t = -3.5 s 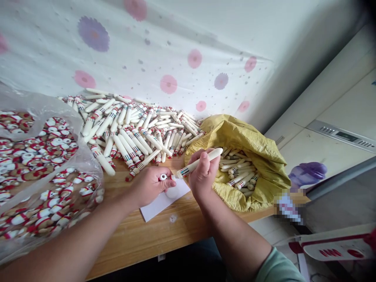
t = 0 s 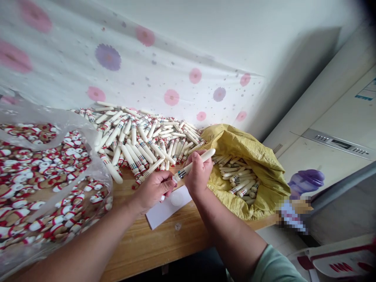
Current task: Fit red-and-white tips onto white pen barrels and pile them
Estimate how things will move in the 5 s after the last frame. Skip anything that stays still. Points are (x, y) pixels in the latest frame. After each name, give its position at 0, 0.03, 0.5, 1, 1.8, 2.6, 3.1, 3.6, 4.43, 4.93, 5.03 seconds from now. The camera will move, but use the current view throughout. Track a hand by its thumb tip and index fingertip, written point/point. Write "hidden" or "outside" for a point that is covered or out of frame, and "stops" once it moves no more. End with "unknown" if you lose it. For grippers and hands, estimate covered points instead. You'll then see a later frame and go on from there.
white pen barrel: hidden hidden hidden hidden (211, 163) (188, 181) (201, 171) (202, 171) hidden hidden hidden
red-and-white pen tip: hidden hidden hidden hidden (162, 163) (169, 171) (172, 178) (178, 183) hidden hidden hidden
left hand: (182, 181)/(173, 190) (182, 181)/(174, 189) (139, 160)/(134, 161) (138, 155)/(141, 160) (167, 165)/(163, 169) (171, 176)/(167, 179) (175, 181)/(172, 184) (181, 184)/(173, 193) (158, 169)/(151, 168) (160, 159)/(157, 164) (165, 163)/(162, 163)
right hand: (193, 153)/(193, 159) (191, 152)/(191, 158) (162, 105)/(163, 103) (213, 162)/(212, 159) (213, 161)/(204, 143) (179, 182)/(188, 183) (191, 167)/(199, 171) (193, 166)/(200, 172) (145, 99)/(153, 97) unknown

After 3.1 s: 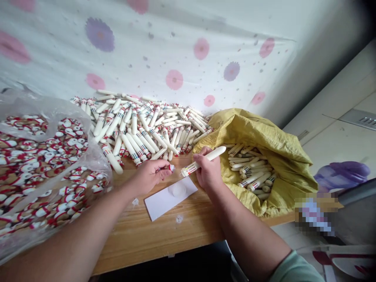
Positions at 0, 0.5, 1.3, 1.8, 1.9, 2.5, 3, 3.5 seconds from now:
white pen barrel: hidden hidden hidden hidden hidden (229, 143) (187, 173) (205, 154)
red-and-white pen tip: (171, 168) (177, 173) hidden hidden hidden hidden hidden hidden
red-and-white pen tip: hidden hidden hidden hidden hidden (167, 162) (168, 161) (175, 170)
left hand: (174, 171)/(171, 174) (180, 176)/(171, 184) (156, 158)/(149, 156) (156, 148)/(155, 153) (161, 152)/(160, 152) (170, 164)/(164, 162) (172, 165)/(169, 162) (180, 175)/(173, 179)
right hand: (191, 156)/(200, 161) (194, 155)/(202, 162) (133, 75)/(145, 74) unknown

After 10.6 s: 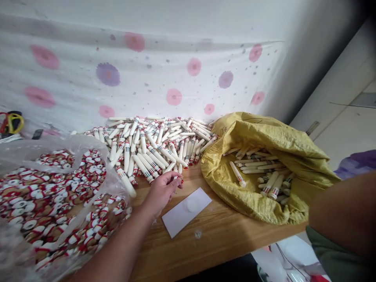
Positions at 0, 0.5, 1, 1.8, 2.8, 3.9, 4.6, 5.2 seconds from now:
white pen barrel: hidden (207, 181) (211, 179) (211, 173) (123, 157) (51, 149) hidden hidden
red-and-white pen tip: (179, 181) (179, 176) (174, 175) (189, 189) (80, 173) outside hidden hidden
left hand: (182, 176)/(182, 178) (182, 175)/(181, 174) (182, 179)/(182, 174) (192, 193)/(186, 194) unknown

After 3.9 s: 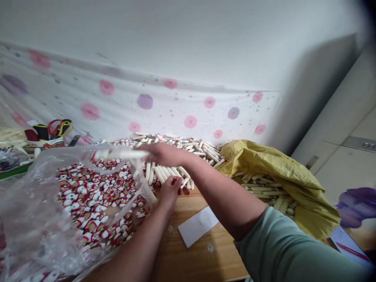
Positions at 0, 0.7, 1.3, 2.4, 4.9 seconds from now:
white pen barrel: hidden hidden (251, 178) (225, 177) hidden
red-and-white pen tip: hidden (187, 180) (192, 183) (207, 196) hidden
left hand: (180, 175)/(181, 178) (193, 182)/(185, 179) (197, 186)/(193, 183) (209, 196)/(203, 206) unknown
right hand: (142, 160)/(134, 150) (264, 197)/(256, 194) (243, 186)/(241, 184) (219, 171)/(217, 172) (246, 187)/(250, 188)

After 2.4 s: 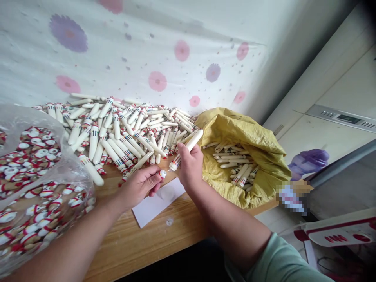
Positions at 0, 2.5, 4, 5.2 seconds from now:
white pen barrel: hidden hidden (197, 145) (189, 151)
right hand: (179, 142)/(179, 144) (214, 159)/(218, 159) (196, 140)/(190, 147) (180, 148)/(185, 153)

